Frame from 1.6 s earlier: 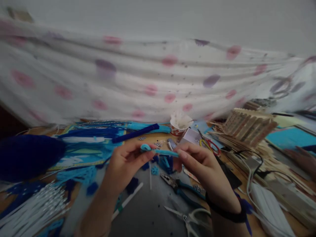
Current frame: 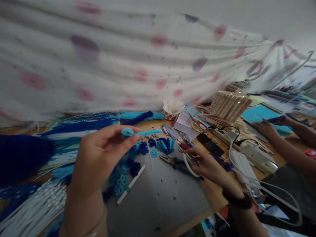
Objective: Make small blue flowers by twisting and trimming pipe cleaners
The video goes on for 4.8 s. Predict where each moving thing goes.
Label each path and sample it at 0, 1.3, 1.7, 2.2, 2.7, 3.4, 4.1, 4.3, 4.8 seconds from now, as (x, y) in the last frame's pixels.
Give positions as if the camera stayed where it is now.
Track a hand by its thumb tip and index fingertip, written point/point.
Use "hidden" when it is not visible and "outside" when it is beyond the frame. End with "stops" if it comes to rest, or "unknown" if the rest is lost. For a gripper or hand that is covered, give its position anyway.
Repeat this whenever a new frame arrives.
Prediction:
light blue pipe cleaner with coiled end: (140, 133) (150, 125) (151, 126) (146, 134) (147, 128) (142, 116) (151, 127) (148, 125) (149, 127)
white-handled scissors: (187, 159) hidden hidden hidden (198, 132) (191, 134) hidden hidden hidden
left hand: (136, 136)/(138, 131) (147, 130)/(151, 126) (148, 127)/(150, 126) (148, 135)/(156, 133) (146, 130)/(147, 128) (137, 117)/(133, 118) (154, 130)/(146, 131) (144, 124)/(142, 126) (149, 127)/(145, 127)
right hand: (193, 165)/(184, 154) (157, 121)/(156, 129) (160, 120)/(158, 123) (158, 124)/(154, 125) (159, 120)/(156, 115) (153, 126)/(153, 117) (161, 119)/(163, 112) (163, 120)/(163, 118) (154, 130)/(155, 129)

